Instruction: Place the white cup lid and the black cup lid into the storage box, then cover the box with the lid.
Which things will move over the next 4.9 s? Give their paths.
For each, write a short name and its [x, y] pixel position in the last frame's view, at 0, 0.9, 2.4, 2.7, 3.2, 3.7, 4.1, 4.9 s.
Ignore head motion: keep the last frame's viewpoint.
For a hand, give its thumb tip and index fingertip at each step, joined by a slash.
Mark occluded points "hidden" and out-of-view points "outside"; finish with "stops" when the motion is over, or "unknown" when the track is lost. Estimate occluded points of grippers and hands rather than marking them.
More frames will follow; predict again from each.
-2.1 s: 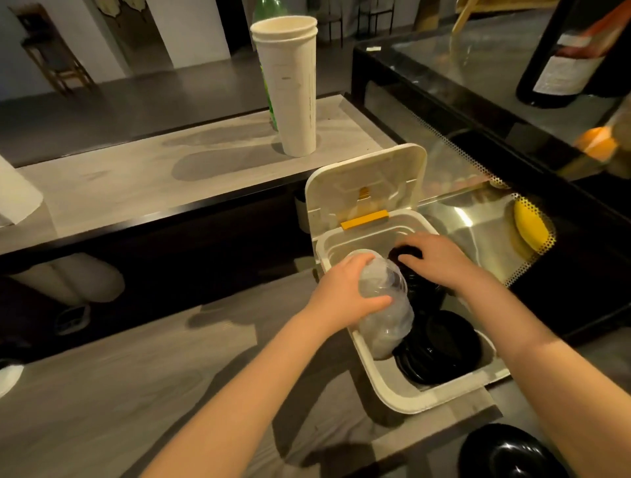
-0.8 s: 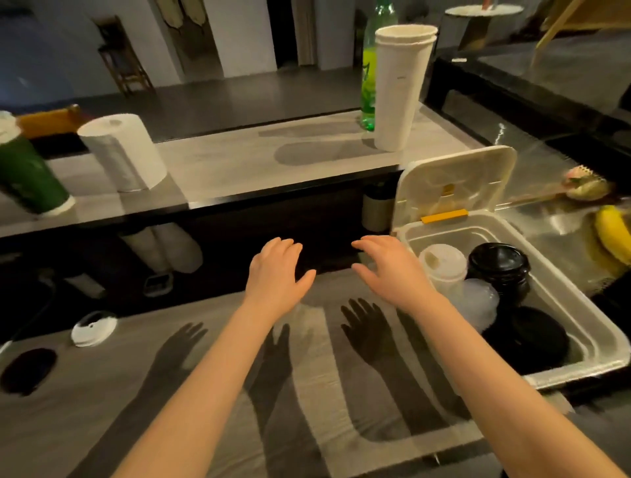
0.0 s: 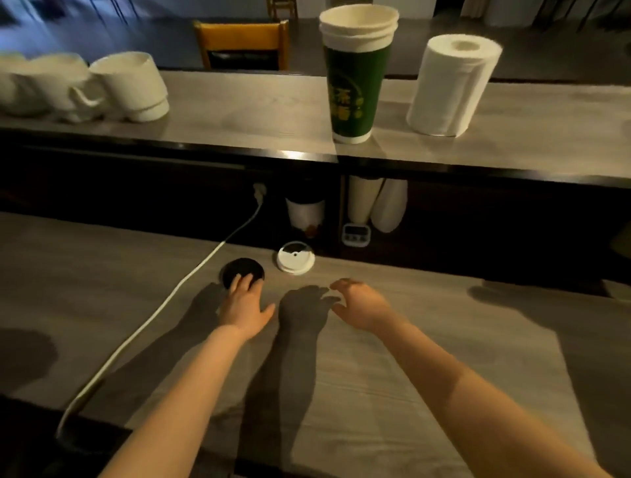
white cup lid: [296, 257] [298, 270] outside outside outside outside stops
black cup lid: [243, 273] [251, 277] outside outside outside outside outside outside
left hand: [273, 300]/[259, 275] [260, 285]/[237, 257] outside outside outside outside outside outside
right hand: [331, 301]/[329, 285] [292, 284]/[297, 261] outside outside outside outside outside outside

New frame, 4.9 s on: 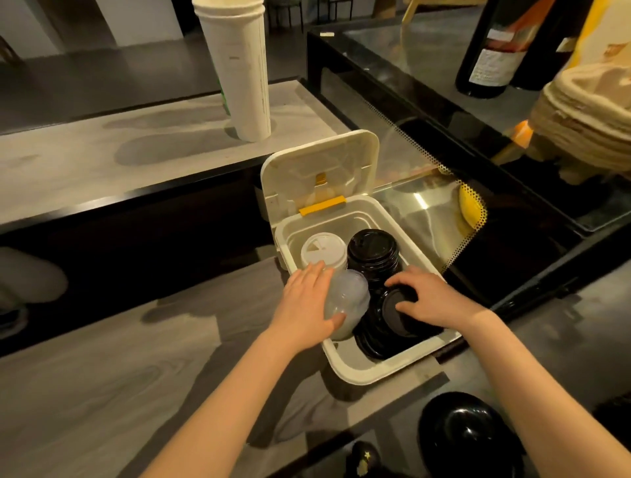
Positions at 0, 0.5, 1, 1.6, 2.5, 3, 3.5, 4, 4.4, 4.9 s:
stack of transparent cup lids: [346, 299] [350, 304] [338, 304] stops
white storage box lid with yellow stripe: [320, 174] [320, 174] [320, 174] [320, 174] [320, 174] [320, 174] [320, 174] [324, 177] [324, 177] [334, 175]
stack of black cup lids: [374, 252] [370, 253] [367, 256] [375, 262] [384, 263] stops
left hand: [348, 308]/[331, 257] [376, 291]/[364, 256] [356, 292]/[342, 266] [334, 260]/[329, 254] [334, 263]/[328, 260] [340, 260]/[331, 257] [316, 208]/[307, 188] [303, 155]/[286, 152] [302, 150]/[299, 158] [313, 147]/[309, 138]
right hand: [394, 305]/[382, 284] [372, 245]/[360, 217] [366, 267]/[359, 239] [372, 268]/[378, 242] [384, 305]/[365, 281] [395, 329]/[379, 310] [356, 215]/[346, 191] [329, 142]/[340, 139] [325, 146]/[339, 157] [344, 138]/[353, 135]

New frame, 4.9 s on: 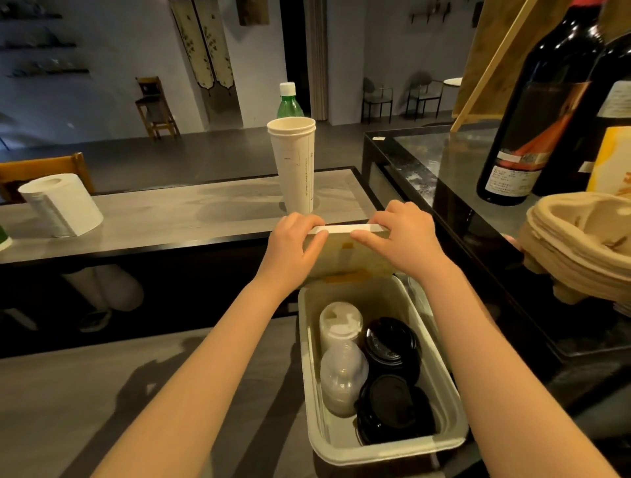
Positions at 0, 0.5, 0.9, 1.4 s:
white storage box lid with yellow stripe: [347, 252] [353, 311] [369, 346] [368, 354]
left hand: [323, 229]/[324, 222] [344, 364]/[343, 330] [371, 444]/[372, 394] [354, 382]/[338, 337]
right hand: [350, 225]/[365, 223] [368, 365]/[377, 335] [401, 448]/[400, 401] [385, 382]/[394, 345]

